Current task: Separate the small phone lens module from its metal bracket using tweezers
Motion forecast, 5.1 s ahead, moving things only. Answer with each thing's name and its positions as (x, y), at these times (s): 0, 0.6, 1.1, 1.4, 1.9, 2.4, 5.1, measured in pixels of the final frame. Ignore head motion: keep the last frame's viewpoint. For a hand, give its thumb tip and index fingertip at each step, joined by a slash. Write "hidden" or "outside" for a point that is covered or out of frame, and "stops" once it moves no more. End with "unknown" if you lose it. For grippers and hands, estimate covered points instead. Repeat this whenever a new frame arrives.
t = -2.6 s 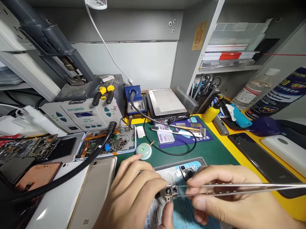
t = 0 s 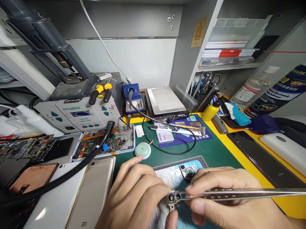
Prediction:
metal tweezers: (244, 193) (244, 195) (245, 195) (245, 196) (245, 196) (245, 197) (238, 219)
right hand: (187, 202)/(184, 202) (188, 204)/(185, 203) (189, 205)/(184, 202) (189, 207)/(185, 204) (187, 205)/(184, 202) (188, 205)/(184, 201) (193, 224)/(192, 210)

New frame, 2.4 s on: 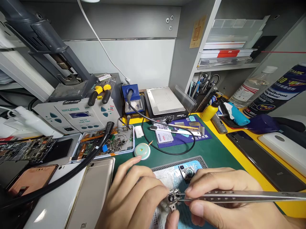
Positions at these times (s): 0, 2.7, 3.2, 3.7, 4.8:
metal tweezers: (244, 197) (236, 219) (236, 219) (248, 217) (247, 198)
phone lens module with metal bracket: (174, 198) hidden hidden (174, 201) (173, 216)
right hand: (187, 206)/(183, 202) (192, 225)/(191, 211) (191, 220)/(190, 207) (192, 222)/(187, 208) (192, 227)/(184, 216)

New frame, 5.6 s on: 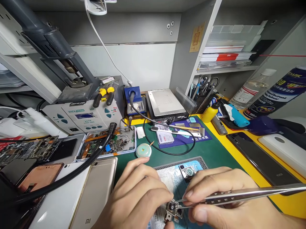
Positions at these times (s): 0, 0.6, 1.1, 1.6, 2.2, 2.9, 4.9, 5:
metal tweezers: (244, 195) (245, 197) (247, 198) (249, 198) (252, 199) (250, 199) (247, 194) (247, 195)
phone lens module with metal bracket: (174, 210) (175, 204) (174, 201) (174, 199) (174, 196) (174, 196) (174, 193) (174, 196)
left hand: (162, 210)/(174, 202) (164, 203)/(172, 200) (165, 202)/(169, 200) (164, 201)/(168, 198) (162, 200)/(169, 194) (162, 199)/(169, 193) (180, 206)/(168, 181) unknown
right hand: (191, 218)/(185, 210) (190, 216)/(185, 206) (191, 215)/(188, 204) (191, 210)/(189, 199) (190, 206)/(190, 197) (191, 207)/(193, 198) (190, 206)/(190, 197) (190, 210)/(190, 199)

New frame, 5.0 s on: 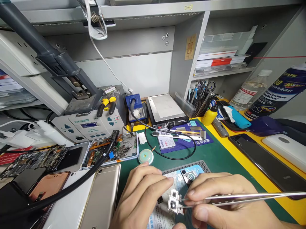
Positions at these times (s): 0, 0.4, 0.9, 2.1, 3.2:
metal tweezers: (244, 198) (245, 201) (247, 203) (247, 207) (245, 206)
phone lens module with metal bracket: (175, 201) (175, 208) (175, 209) (175, 205) (173, 203)
right hand: (191, 215)/(189, 203) (193, 222)/(189, 205) (195, 223)/(190, 206) (194, 223)/(189, 208) (196, 225)/(193, 211)

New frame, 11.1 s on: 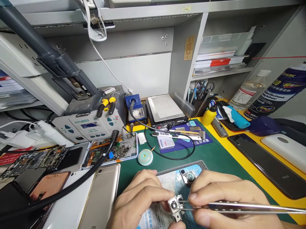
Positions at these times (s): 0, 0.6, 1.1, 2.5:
left hand: (175, 225)/(177, 204) outside/(177, 192) (172, 226)/(178, 203) (168, 213)/(173, 199)
right hand: (195, 218)/(188, 212) (192, 222)/(188, 218) outside/(188, 218) (191, 217)/(188, 212)

